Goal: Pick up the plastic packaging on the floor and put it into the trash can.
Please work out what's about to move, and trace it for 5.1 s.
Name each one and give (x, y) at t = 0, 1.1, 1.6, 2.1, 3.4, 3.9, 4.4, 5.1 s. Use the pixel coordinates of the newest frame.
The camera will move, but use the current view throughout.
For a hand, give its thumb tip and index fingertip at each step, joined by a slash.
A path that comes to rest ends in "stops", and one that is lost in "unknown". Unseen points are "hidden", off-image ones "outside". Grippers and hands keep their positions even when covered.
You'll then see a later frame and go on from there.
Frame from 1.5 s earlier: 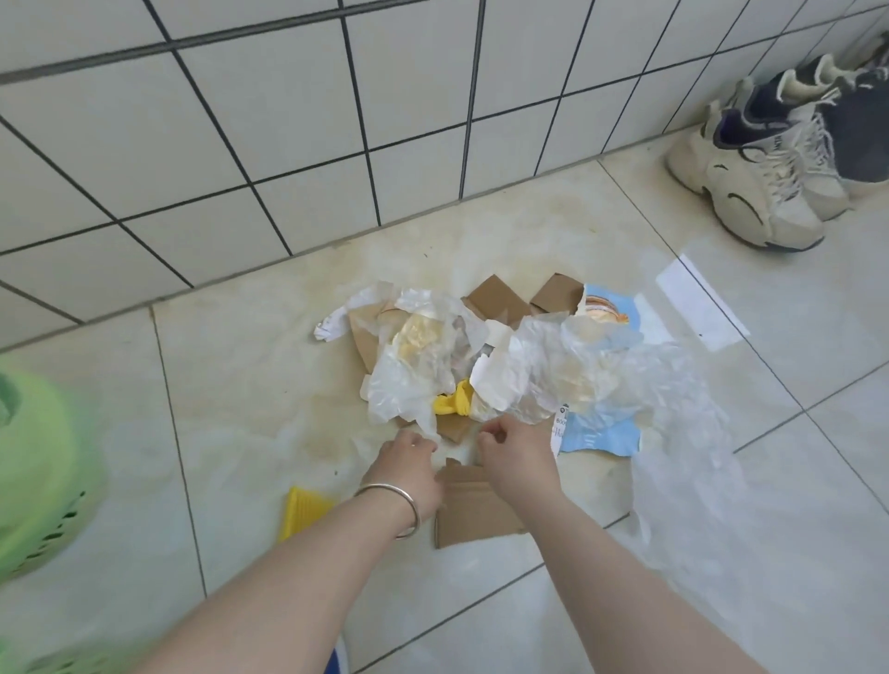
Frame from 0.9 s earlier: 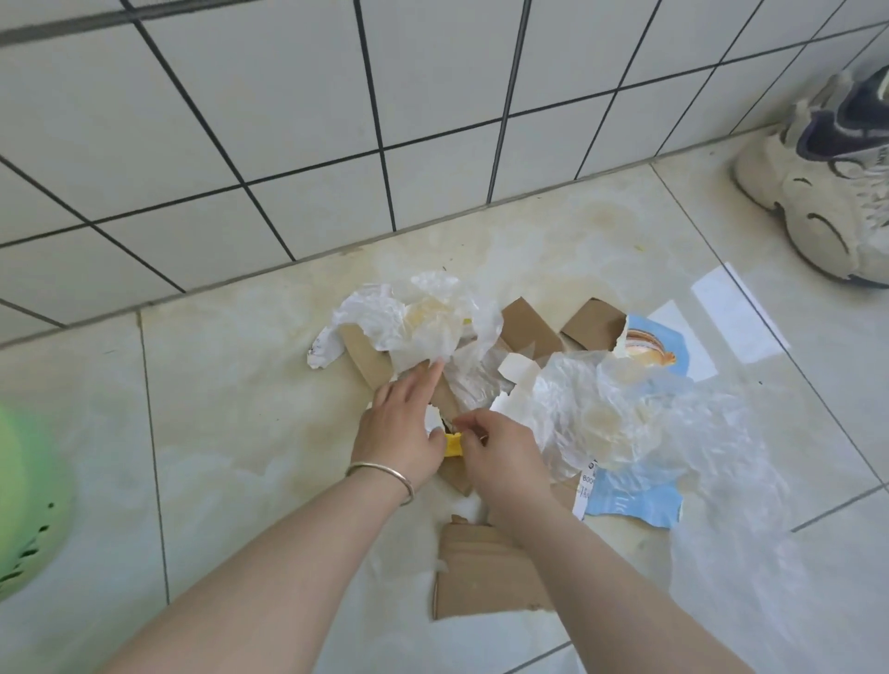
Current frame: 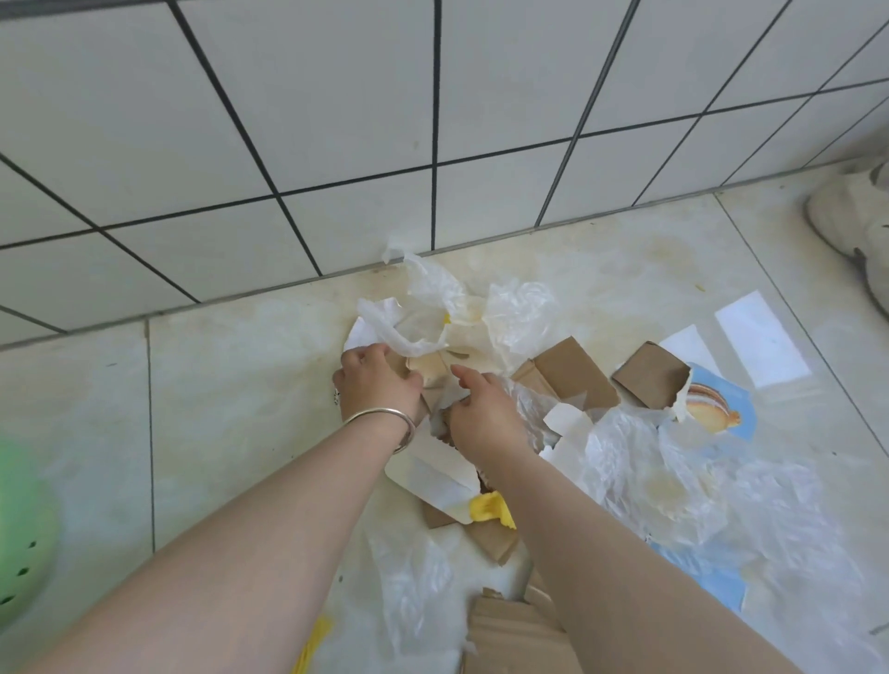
tan and white crumpled paper: (414, 364) (417, 472) (395, 434) (398, 374) (376, 499) (429, 558) (421, 602) outside
torn brown cardboard sheet: (514, 639) (514, 639) (514, 639) (514, 639) (514, 639) (514, 639) outside outside
small brown cardboard scrap: (439, 513) (439, 513) (439, 513) (439, 513) (438, 488) (498, 593) (491, 611) (532, 539)
left hand: (412, 369)/(382, 346) (414, 477)/(399, 481) (395, 431)/(376, 408) (390, 369)/(377, 369) (380, 507)/(367, 476) (425, 570)/(433, 544) (417, 610)/(423, 584) outside
right hand: (463, 404)/(453, 361) (469, 504)/(471, 479) (427, 476)/(431, 477) (422, 426)/(427, 393) (432, 526)/(434, 526) (511, 650)/(519, 636) outside/(522, 644) outside

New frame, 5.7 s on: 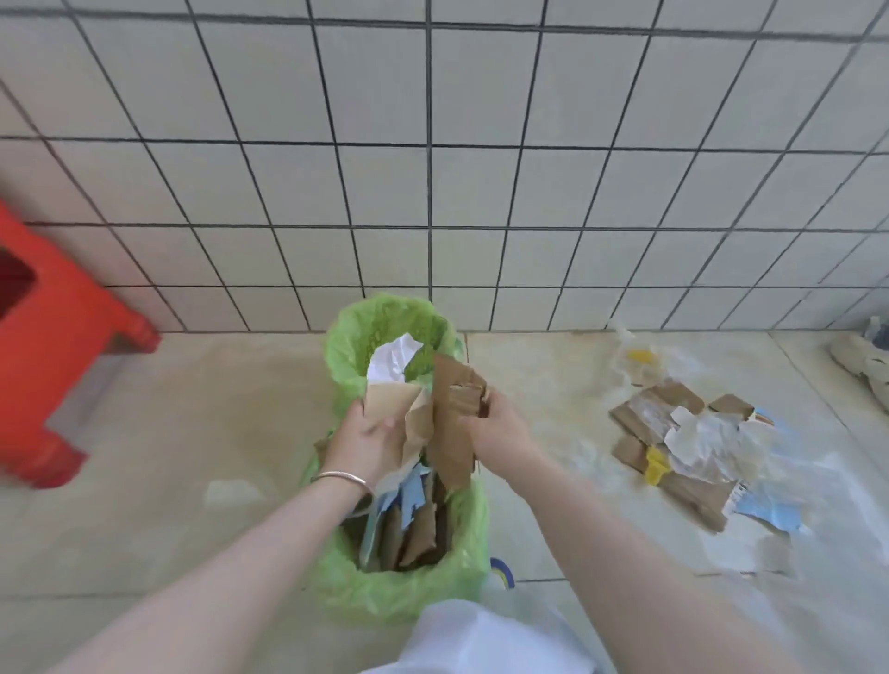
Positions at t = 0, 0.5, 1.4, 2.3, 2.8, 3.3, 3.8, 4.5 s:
tan and white crumpled paper: (397, 406) (376, 460) hidden hidden hidden hidden hidden hidden
torn brown cardboard sheet: (454, 417) (395, 470) hidden hidden hidden hidden hidden hidden
torn white card: (686, 434) (686, 434) (686, 434) (686, 434) (687, 429) (691, 443) (702, 451) (709, 482)
long cardboard piece with label: (699, 495) (699, 495) (699, 495) (699, 495) (699, 495) (699, 495) (699, 495) (677, 475)
clear plastic bag: (712, 448) (712, 448) (712, 448) (712, 448) (711, 449) (699, 492) (703, 541) (703, 541)
left hand: (403, 415)/(391, 410) (346, 486)/(351, 483) (536, 458)/(539, 440) (673, 438)/(683, 444) (667, 427)/(666, 424) (670, 444)/(664, 436) (695, 459)/(678, 462) (645, 452)/(636, 445)
right hand: (463, 412)/(456, 399) (397, 465)/(399, 483) (542, 445)/(533, 444) (722, 457)/(708, 455) (722, 417)/(721, 405) (705, 453)/(705, 448) (728, 488)/(726, 504) (723, 477)/(723, 492)

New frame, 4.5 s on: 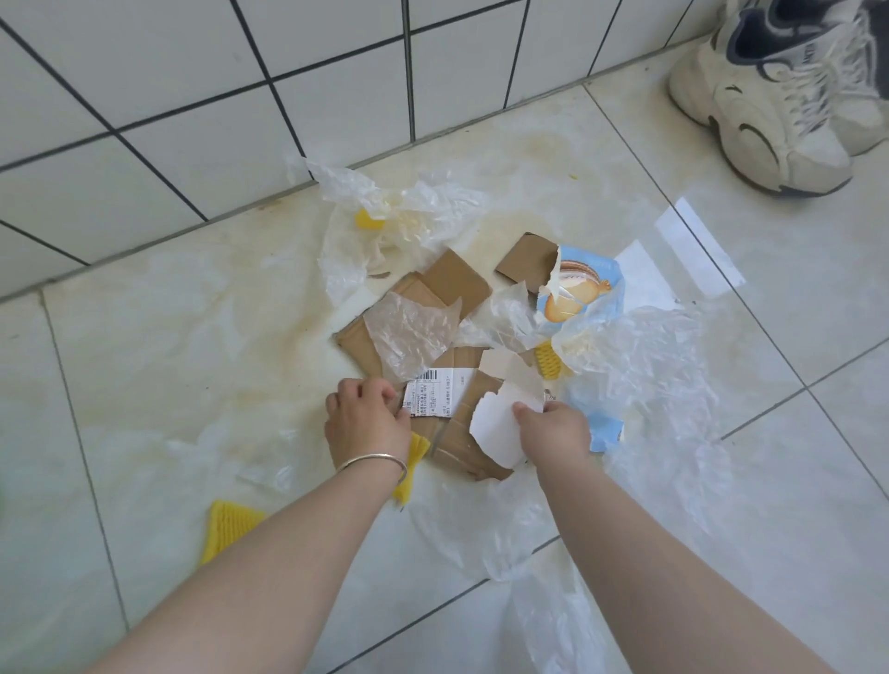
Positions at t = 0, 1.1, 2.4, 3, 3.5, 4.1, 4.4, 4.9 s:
torn white card: (504, 410) (532, 370) (474, 424) hidden hidden outside outside outside
long cardboard piece with label: (458, 417) (497, 409) (434, 450) outside hidden outside outside hidden
narrow brown cardboard piece: (382, 403) (415, 403) (397, 369) hidden hidden hidden hidden hidden
left hand: (402, 405)/(390, 394) (412, 391)/(405, 366) (418, 391)/(385, 348) unknown
right hand: (520, 399)/(528, 409) (534, 370)/(530, 381) (478, 413)/(470, 429) outside unknown

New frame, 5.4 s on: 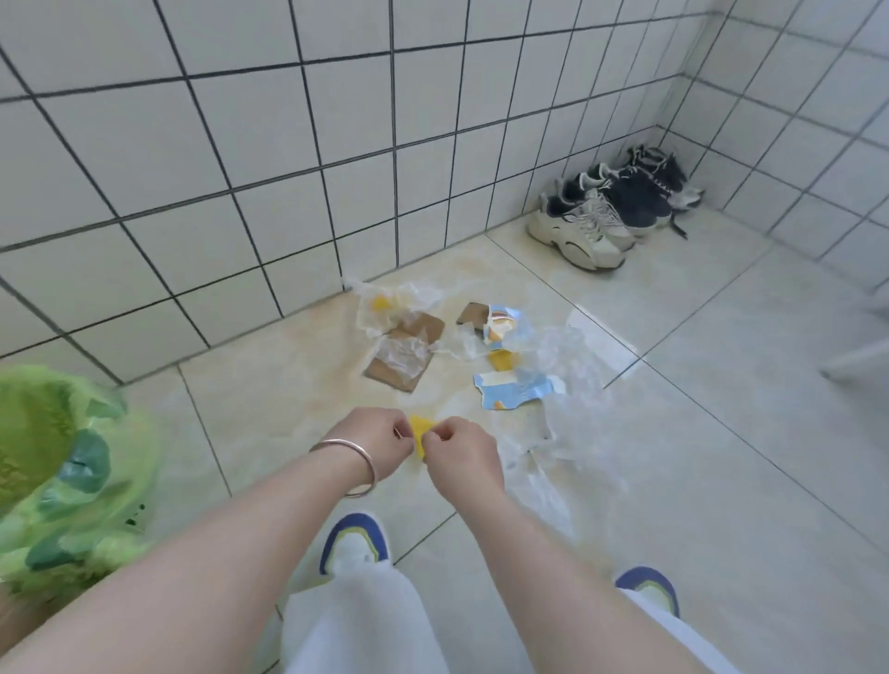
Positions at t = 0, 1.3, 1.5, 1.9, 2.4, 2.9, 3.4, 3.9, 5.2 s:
cardboard panel with flap: (404, 350) (404, 350) (404, 350) (411, 364) (431, 348) (450, 358) (487, 402) (512, 415) (438, 363)
torn blue carton strip: (515, 389) (515, 389) (515, 389) (515, 389) (515, 389) (515, 389) (515, 389) (526, 384) (434, 320)
blue carton piece with bread picture: (503, 325) (503, 325) (503, 325) (503, 325) (503, 325) (503, 325) (503, 325) (503, 325) (492, 350)
crinkled clear plastic piece: (403, 356) (403, 356) (403, 356) (403, 356) (428, 381) (494, 380) stops
left hand: (408, 437)/(413, 439) (392, 323)/(391, 318) (389, 328)/(379, 326) (399, 340)/(388, 336) (424, 347)/(422, 346) (444, 334)/(439, 337) (492, 375)/(484, 374) (501, 396)/(497, 389) (426, 346)/(427, 341)
right hand: (435, 434)/(425, 439) (449, 318)/(444, 316) (444, 318)/(443, 313) (443, 336)/(434, 339) (462, 343)/(457, 329) (531, 366)/(524, 357) (552, 375)/(556, 368) (538, 378)/(520, 383) (480, 336)/(494, 320)

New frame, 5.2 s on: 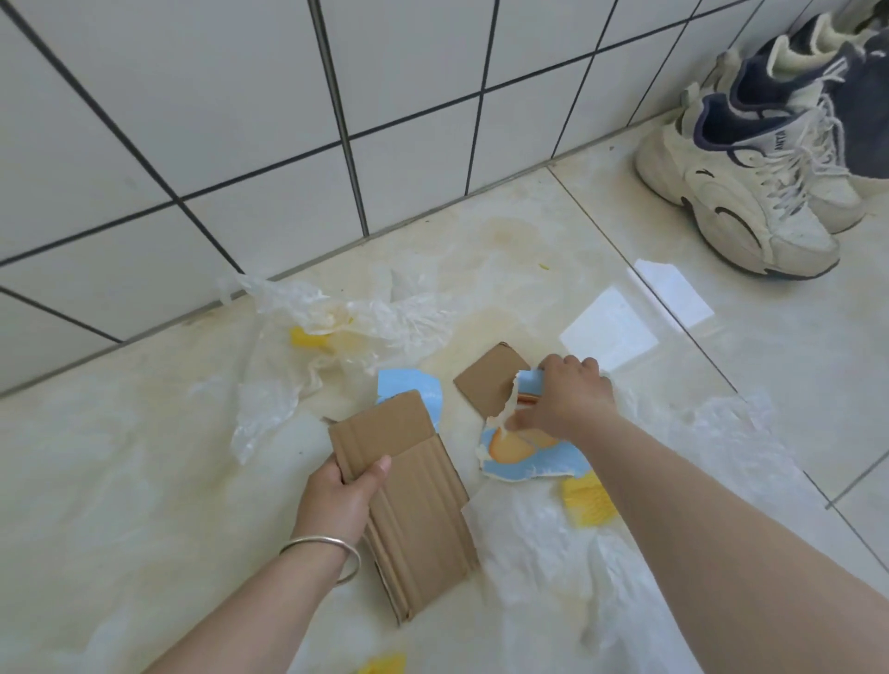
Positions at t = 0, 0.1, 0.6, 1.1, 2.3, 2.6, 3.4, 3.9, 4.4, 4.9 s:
cardboard panel with flap: (406, 503) (402, 505) (344, 523) hidden hidden hidden hidden hidden hidden hidden
torn blue carton strip: (411, 392) (409, 393) (327, 383) hidden hidden hidden hidden hidden hidden hidden
blue carton piece with bread picture: (525, 438) (523, 445) (577, 404) hidden hidden hidden hidden hidden hidden hidden
small cardboard square: (490, 379) (492, 384) (629, 319) hidden hidden hidden hidden hidden hidden hidden
left hand: (388, 455)/(388, 449) (386, 458)/(386, 450) (313, 475)/(311, 471) unknown
right hand: (505, 415)/(540, 370) (503, 420)/(536, 394) (600, 366)/(600, 355) unknown

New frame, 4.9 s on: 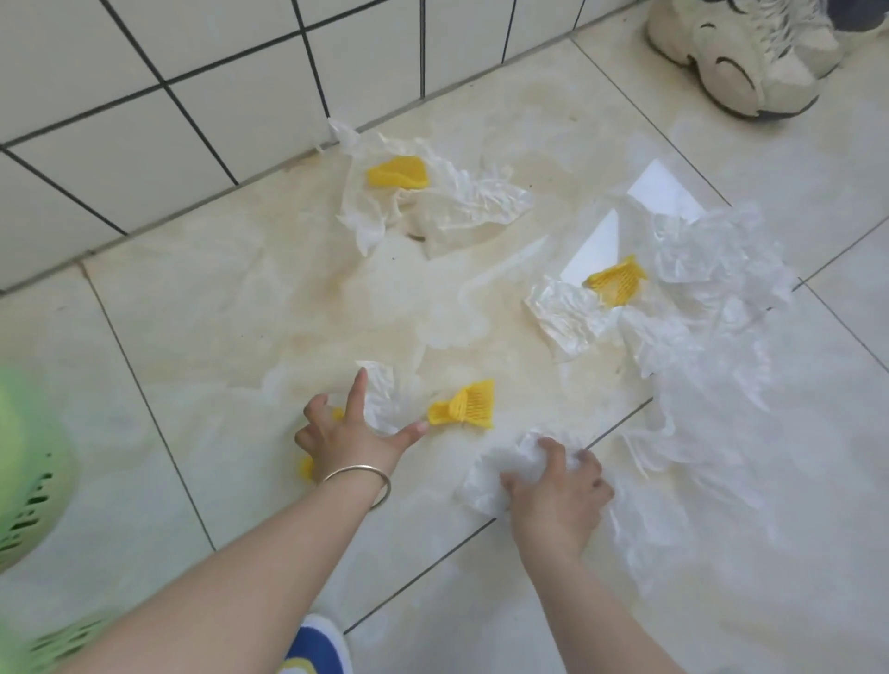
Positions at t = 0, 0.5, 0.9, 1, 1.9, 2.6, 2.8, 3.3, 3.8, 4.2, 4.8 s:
yellow foam net: (311, 456) (372, 431) (406, 422) (400, 411) outside hidden hidden hidden hidden hidden hidden
twisted yellow foam net: (463, 406) (492, 407) (466, 407) (451, 400) outside hidden hidden hidden hidden hidden hidden
small clear plastic scrap: (378, 392) (440, 372) hidden hidden hidden hidden hidden hidden hidden hidden hidden
clear plastic bag: (535, 475) (581, 469) (501, 407) (491, 401) outside hidden hidden hidden hidden hidden hidden
crinkled clear plastic piece: (567, 314) (567, 314) (567, 314) (567, 314) (567, 314) (567, 314) (567, 314) (567, 314) (567, 314) (567, 314) (620, 328)
left hand: (427, 420)/(363, 372) (499, 407)/(453, 368) (472, 418)/(465, 418) (458, 407)/(448, 410) unknown
right hand: (511, 470)/(544, 437) (528, 471)/(516, 444) (491, 424)/(482, 389) (480, 406)/(470, 388) outside outside outside (110, 318)/(113, 256) (647, 411)/(642, 378) (684, 377)/(776, 339) (657, 376)/(671, 338)

